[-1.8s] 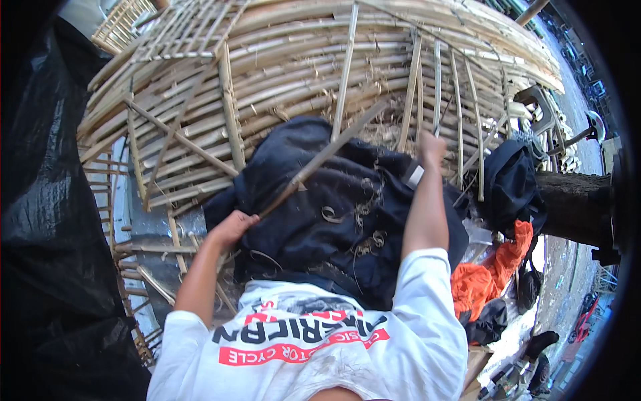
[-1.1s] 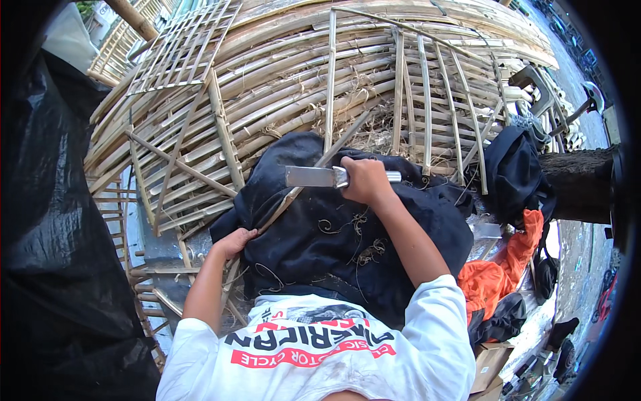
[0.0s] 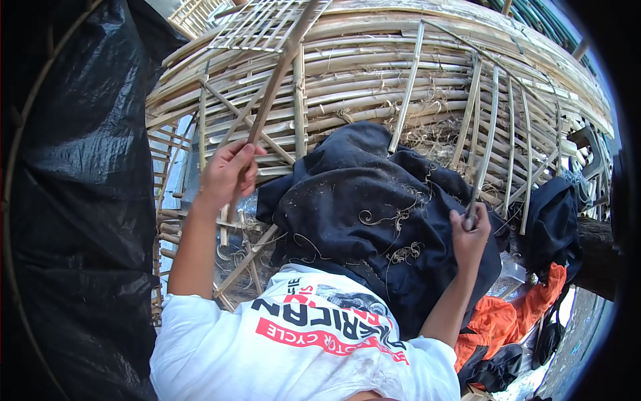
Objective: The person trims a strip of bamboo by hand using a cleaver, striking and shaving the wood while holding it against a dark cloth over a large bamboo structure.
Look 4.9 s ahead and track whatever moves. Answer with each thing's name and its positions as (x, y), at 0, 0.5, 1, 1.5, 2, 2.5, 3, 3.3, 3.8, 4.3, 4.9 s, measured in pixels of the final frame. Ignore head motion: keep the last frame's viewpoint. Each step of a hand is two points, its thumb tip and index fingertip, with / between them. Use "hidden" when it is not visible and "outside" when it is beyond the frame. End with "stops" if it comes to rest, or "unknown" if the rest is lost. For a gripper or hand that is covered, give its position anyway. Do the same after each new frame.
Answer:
bamboo strip: (279, 72) (315, 84) (330, 112) (389, 211) (399, 186) (399, 191) (399, 191) (393, 191) (399, 182) stops
metal cleaver: (471, 214) (448, 248) (429, 225) (453, 221) (459, 229) (432, 212) (426, 209) (408, 210) (397, 204) (407, 199) (366, 220)
left hand: (252, 147)/(265, 158) (328, 139)/(348, 131) (398, 195)/(409, 184) (309, 211)/(307, 186) (305, 217)/(297, 209) (308, 219)/(299, 209) stops
right hand: (456, 212)/(467, 213) (421, 250)/(430, 253) (406, 227)/(419, 220) (437, 224)/(450, 217) (444, 230)/(459, 220) (430, 211)/(431, 214) (424, 208)/(430, 210) (407, 207)/(413, 206) (396, 205)/(403, 204) (395, 200)/(401, 203) (364, 223)/(372, 220)

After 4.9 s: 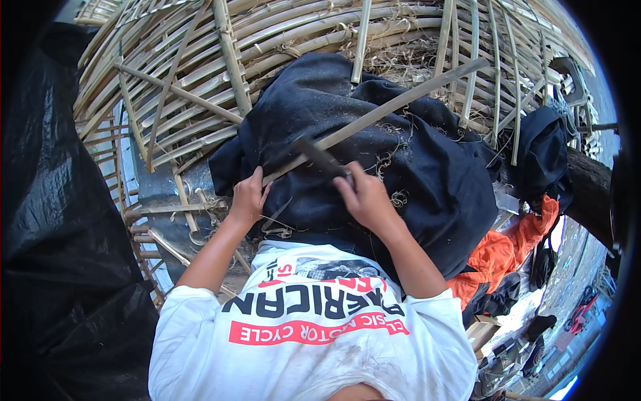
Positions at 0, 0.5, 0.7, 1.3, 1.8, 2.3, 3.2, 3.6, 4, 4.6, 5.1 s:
bamboo strip: (371, 117) (370, 144) (369, 141) (369, 133) (378, 133) (374, 135) (374, 123) (374, 120) (378, 133) (374, 120) (372, 119)
metal cleaver: (342, 175) (434, 152) (458, 146) (414, 149) (382, 167) (363, 172) (354, 170) (364, 167) (433, 154) (374, 157) (361, 157)
left hand: (271, 180)/(263, 172) (267, 186)/(255, 184) (268, 189)/(261, 182) (264, 185)/(259, 174) (265, 184)/(261, 175) (266, 185)/(261, 175) (267, 185)/(263, 174) (266, 186)/(263, 174) (263, 188)/(257, 177) (267, 183)/(260, 172) (267, 181)/(259, 172)
right hand: (340, 180)/(349, 174) (430, 150)/(428, 152) (446, 142)/(447, 144) (411, 148)/(416, 150) (381, 171)/(391, 165) (365, 171)/(376, 168) (350, 174)/(360, 170) (357, 172)/(363, 170) (427, 151)/(424, 153) (371, 159)/(382, 152) (366, 157)/(381, 155)

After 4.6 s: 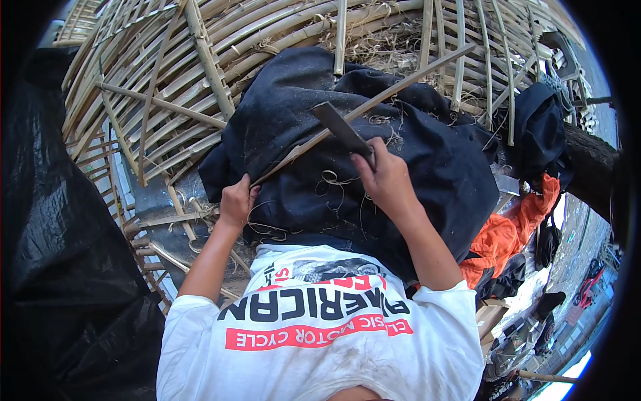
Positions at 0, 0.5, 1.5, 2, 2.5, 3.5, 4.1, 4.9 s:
bamboo strip: (361, 110) (358, 109) (355, 109) (349, 116) (350, 116) (346, 108) (352, 122) (352, 117)
metal cleaver: (363, 151) (349, 152) (421, 114) (380, 126) (390, 117) (384, 125) (443, 125) (401, 121)
right hand: (359, 153)/(370, 145) (354, 152)/(369, 148) (413, 110)/(419, 116) (380, 128)/(391, 128) (381, 119)/(389, 123) (364, 140)/(376, 138) (433, 129)/(432, 126) (388, 131)/(396, 129)

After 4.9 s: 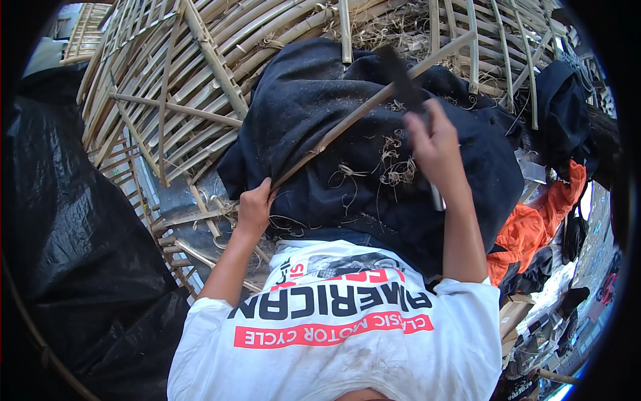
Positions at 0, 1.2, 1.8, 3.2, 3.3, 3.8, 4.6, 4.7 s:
bamboo strip: (368, 106) (368, 120) (368, 107) (366, 107) (365, 108) (362, 103) (358, 90) (364, 91)
metal cleaver: (416, 108) (404, 134) (363, 148) (355, 142) (391, 120) (384, 134) (368, 132) (398, 116)
right hand: (403, 119)/(412, 117) (397, 137)/(408, 132) (363, 149)/(376, 141) (354, 159)/(365, 150) (371, 134)/(383, 129) (372, 132)/(384, 130) (365, 137)/(379, 131) (370, 127)/(383, 122)

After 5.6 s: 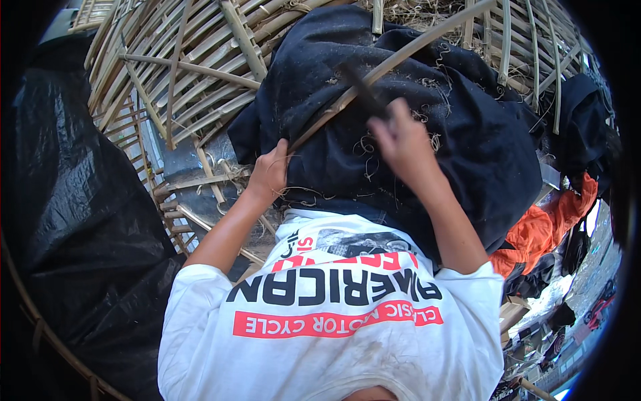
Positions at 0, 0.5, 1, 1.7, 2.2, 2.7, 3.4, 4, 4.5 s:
bamboo strip: (387, 66) (391, 63) (395, 63) (397, 63) (395, 57) (389, 53) (380, 55) (383, 24) (393, 37)
metal cleaver: (382, 112) (396, 107) (397, 100) (398, 109) (395, 111) (390, 117) (379, 138) (442, 81) (426, 71)
left hand: (293, 157)/(287, 140) (294, 155)/(289, 140) (292, 154)/(288, 138) (289, 155)/(284, 134) (289, 152)/(287, 131) (292, 147)/(288, 137) (271, 150)/(267, 149) (308, 114)/(304, 139) (321, 119)/(314, 138)
right hand: (371, 124)/(387, 119) (373, 122)/(387, 117) (375, 118)/(389, 108) (375, 126)/(389, 118) (371, 131)/(385, 124) (372, 127)/(380, 124) (368, 145)/(369, 142) (434, 96)/(435, 71) (421, 79)/(412, 79)

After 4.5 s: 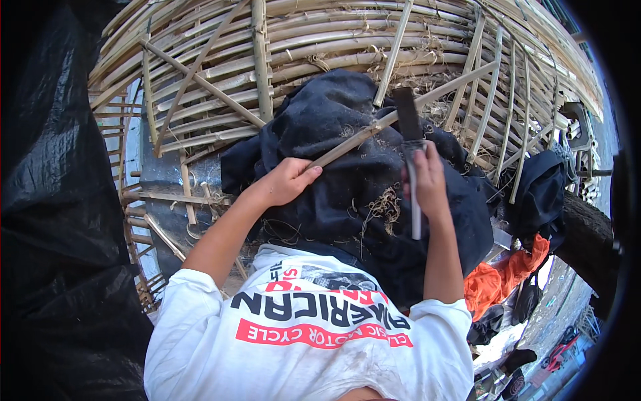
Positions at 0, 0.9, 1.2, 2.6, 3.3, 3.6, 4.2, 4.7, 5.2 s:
metal cleaver: (414, 148) (413, 159) (420, 156) (395, 175) (386, 164) (387, 163) (392, 162) (397, 160) (400, 146)
left hand: (319, 170)/(307, 184) (318, 190)/(296, 184) (320, 188)/(297, 182) (318, 191)/(297, 183) (317, 186)/(297, 181) (319, 187)/(297, 181) (319, 186)/(297, 181) stops
right hand: (409, 154)/(401, 152) (414, 160)/(407, 155) (416, 161)/(408, 161) (402, 171)/(387, 167) (375, 173)/(383, 174) (380, 182)/(384, 176) (394, 178)/(397, 164) (402, 172)/(405, 161) (404, 160)/(406, 143)

